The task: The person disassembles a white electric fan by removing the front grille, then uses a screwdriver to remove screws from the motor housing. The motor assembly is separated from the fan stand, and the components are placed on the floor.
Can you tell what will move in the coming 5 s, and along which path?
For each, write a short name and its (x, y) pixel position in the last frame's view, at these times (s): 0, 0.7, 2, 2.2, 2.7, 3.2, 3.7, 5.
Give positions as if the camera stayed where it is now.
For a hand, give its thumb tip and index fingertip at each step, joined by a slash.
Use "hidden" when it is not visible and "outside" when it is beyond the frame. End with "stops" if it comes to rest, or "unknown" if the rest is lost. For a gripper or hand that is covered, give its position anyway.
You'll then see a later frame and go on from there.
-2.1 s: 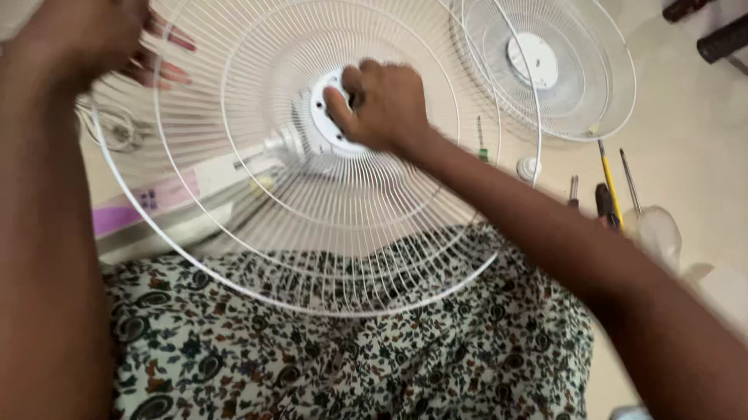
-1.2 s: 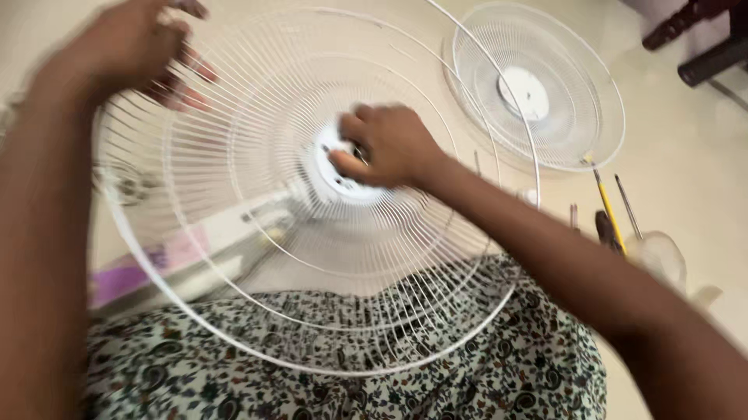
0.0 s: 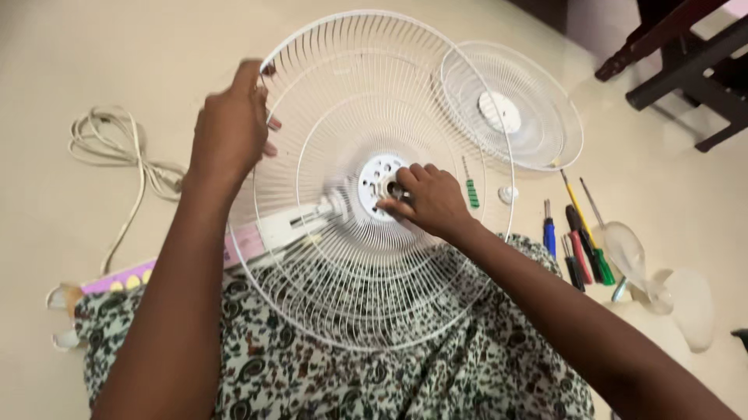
white wire fan grille with perforated hub: (380, 187) (388, 172) (362, 155) (358, 153) (352, 186) (346, 197) (319, 136) (280, 100)
white plastic ring lock nut: (394, 190) (399, 178) (368, 148) (365, 151) (352, 185) (346, 198) (351, 131) hidden
white fan motor and stand with purple control panel: (304, 220) (304, 220) (304, 220) (304, 220) (318, 267) (313, 263) (310, 142) (269, 97)
left hand: (267, 88)/(273, 74) (275, 64)/(280, 60) unknown
right hand: (381, 207)/(404, 188) (378, 179)/(409, 188) (360, 162)/(376, 143) (355, 163)/(369, 136) unknown

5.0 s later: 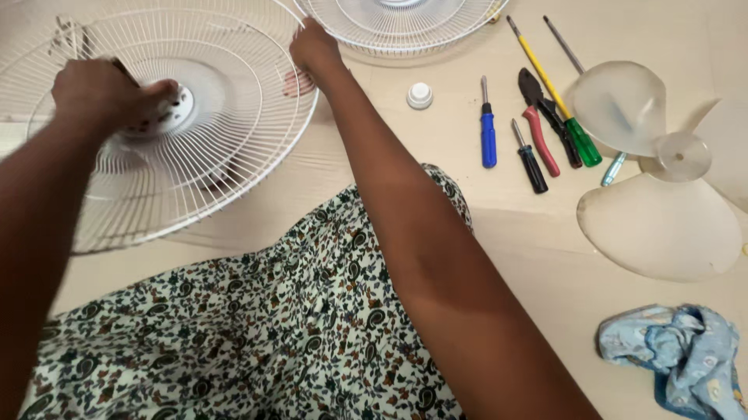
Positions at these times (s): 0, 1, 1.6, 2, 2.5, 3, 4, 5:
white wire fan grille with perforated hub: (154, 108) (163, 104) (171, 102) (172, 99) (169, 93) (163, 111) (175, 99) (174, 102)
white plastic ring lock nut: hidden (154, 99) (163, 97) (163, 91) (165, 84) (152, 102) (159, 91) (158, 92)
left hand: (176, 104)/(127, 109) (162, 114)/(147, 99) (182, 100)/(142, 98) (181, 90)/(141, 103) (176, 107)/(141, 92) (179, 113)/(157, 99) (182, 104)/(144, 93) (181, 101)/(143, 101)
right hand: (299, 41)/(304, 30) (303, 44)/(305, 27) (310, 45)/(310, 53) (309, 36)/(307, 54) (309, 41)/(308, 57) (310, 54)/(314, 47) (319, 54)/(318, 48) (315, 48)/(315, 39)

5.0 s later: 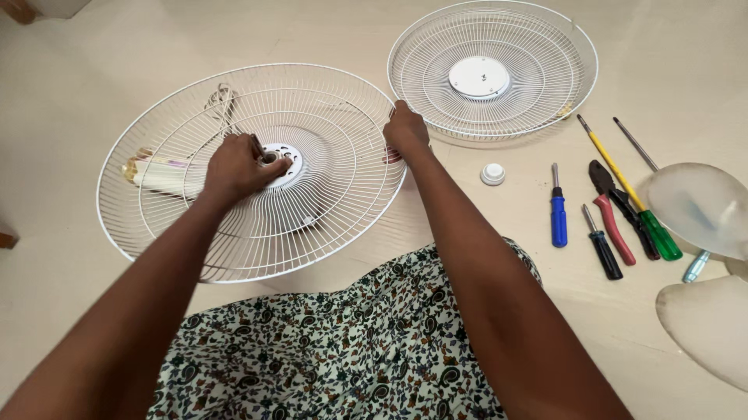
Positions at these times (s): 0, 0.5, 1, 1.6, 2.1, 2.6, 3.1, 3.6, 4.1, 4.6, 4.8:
white wire fan grille with perforated hub: (275, 166) (269, 172) (265, 175) (268, 177) (266, 167) (271, 178) (266, 176) (267, 178) (264, 183) (274, 181) (274, 179)
white plastic ring lock nut: (269, 159) (264, 165) (258, 169) (262, 170) (261, 161) (267, 171) (263, 168) (265, 169) (260, 172) (268, 171) (268, 170)
left hand: (285, 167)/(255, 166) (285, 172)/(251, 164) (278, 181)/(248, 182) (282, 176)/(255, 179) (277, 175)/(252, 162) (279, 181)/(265, 168) (271, 177)/(259, 166) (284, 169)/(244, 173) (283, 176)/(251, 174) (285, 176)/(255, 170) (285, 189)/(269, 165)
right hand: (395, 125)/(395, 118) (390, 129)/(392, 112) (383, 121)/(382, 109) (385, 122)/(386, 111) (321, 156)/(315, 121) (313, 215)/(297, 165) (306, 214)/(296, 160) (310, 217)/(298, 161) (308, 218)/(294, 164) (311, 224)/(289, 164) (306, 222)/(294, 144)

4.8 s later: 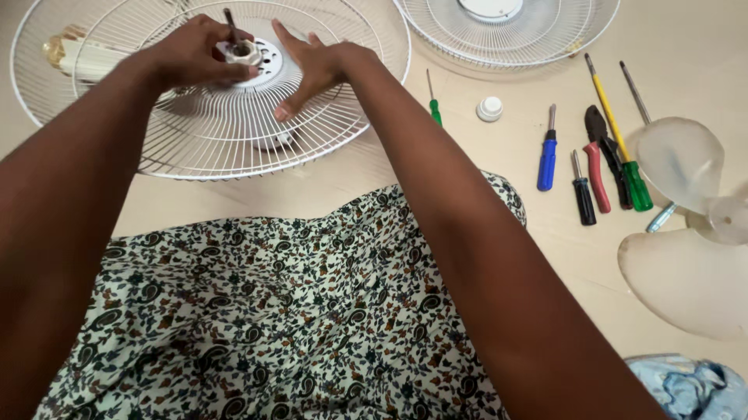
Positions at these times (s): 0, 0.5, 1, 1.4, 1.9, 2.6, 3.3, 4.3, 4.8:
white wire fan grille with perforated hub: (249, 63) (245, 53) (250, 59) (253, 60) (250, 66) (240, 67) (219, 114) (226, 105) (229, 107)
white plastic ring lock nut: (242, 54) (241, 41) (242, 48) (245, 49) (244, 53) (205, 20) (211, 38) (473, 62) (465, 97)
left hand: (261, 81)/(242, 48) (258, 68)/(235, 45) (262, 67)/(234, 51) (263, 77)/(249, 40) (253, 80)/(240, 56) outside/(222, 52) (235, 46)/(201, 20) (278, 108)/(281, 68) (278, 105)/(278, 68)
right hand: (282, 124)/(278, 27) (282, 121)/(282, 19) (289, 125)/(281, 33) (290, 122)/(280, 38) (290, 132)/(277, 42) (285, 135)/(274, 40) (227, 84)/(233, 15) (489, 43)/(486, 43) (478, 69)/(484, 66)

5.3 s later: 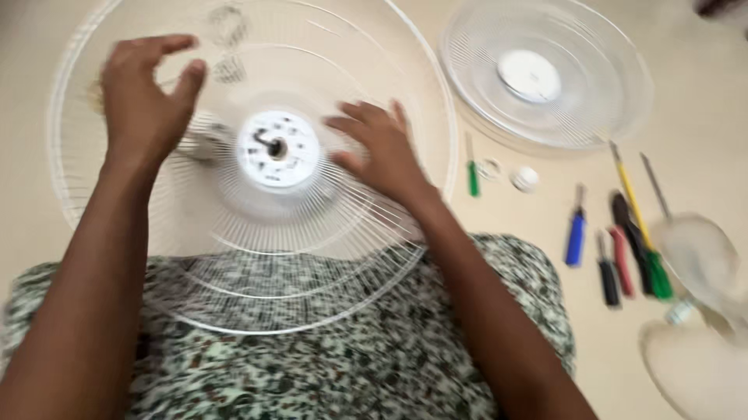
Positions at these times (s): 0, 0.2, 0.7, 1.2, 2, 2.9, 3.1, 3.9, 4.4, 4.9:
white wire fan grille with perforated hub: (278, 149) (283, 143) (278, 149) (276, 177) (279, 184) (403, 29) (390, 42) (323, 44) stops
white fan motor and stand with purple control panel: (205, 134) (205, 134) (205, 134) (205, 134) (204, 153) (248, 130) (245, 128) (238, 129) (259, 172) (268, 188)
left hand: (200, 77)/(187, 52) (87, 85)/(52, 79) outside/(75, 81) outside/(77, 112) (153, 183)/(204, 179) (277, 142)/(295, 157) (274, 138)/(293, 153) (271, 140)/(290, 153) (297, 179)/(307, 181) (320, 192)/(320, 186)
right hand: (331, 161)/(325, 121) (338, 157)/(333, 118) (335, 151)/(331, 116) (441, 138)/(431, 141) (423, 148)/(406, 150) (486, 82)/(478, 83) (457, 78)/(454, 81) (324, 137)/(337, 118) (351, 145)/(346, 139) (353, 217)/(381, 124)

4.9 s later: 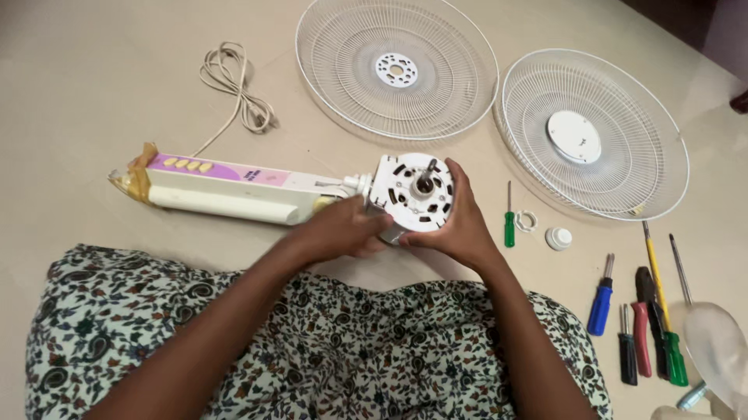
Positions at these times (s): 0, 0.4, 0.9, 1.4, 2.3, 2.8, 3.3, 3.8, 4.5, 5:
white fan motor and stand with purple control panel: (313, 196) (300, 209) (288, 236) (306, 234) (302, 230) stops
small green-handled screwdriver: (510, 218) (510, 218) (510, 218) (549, 200) (515, 189) (495, 176) (465, 161) (469, 166) stops
left hand: (382, 216)/(374, 207) (399, 251)/(399, 160) (417, 236)/(411, 167) (445, 233)/(423, 160) (442, 232)/(430, 160) stops
right hand: (405, 246)/(448, 162) (411, 247)/(433, 168) (478, 215)/(495, 181) (548, 202)/(552, 201) (523, 181)/(525, 183) (494, 169)/(516, 171) (476, 156)/(464, 144) (487, 159)/(476, 140) (478, 162)/(470, 146) (474, 161)/(462, 136)

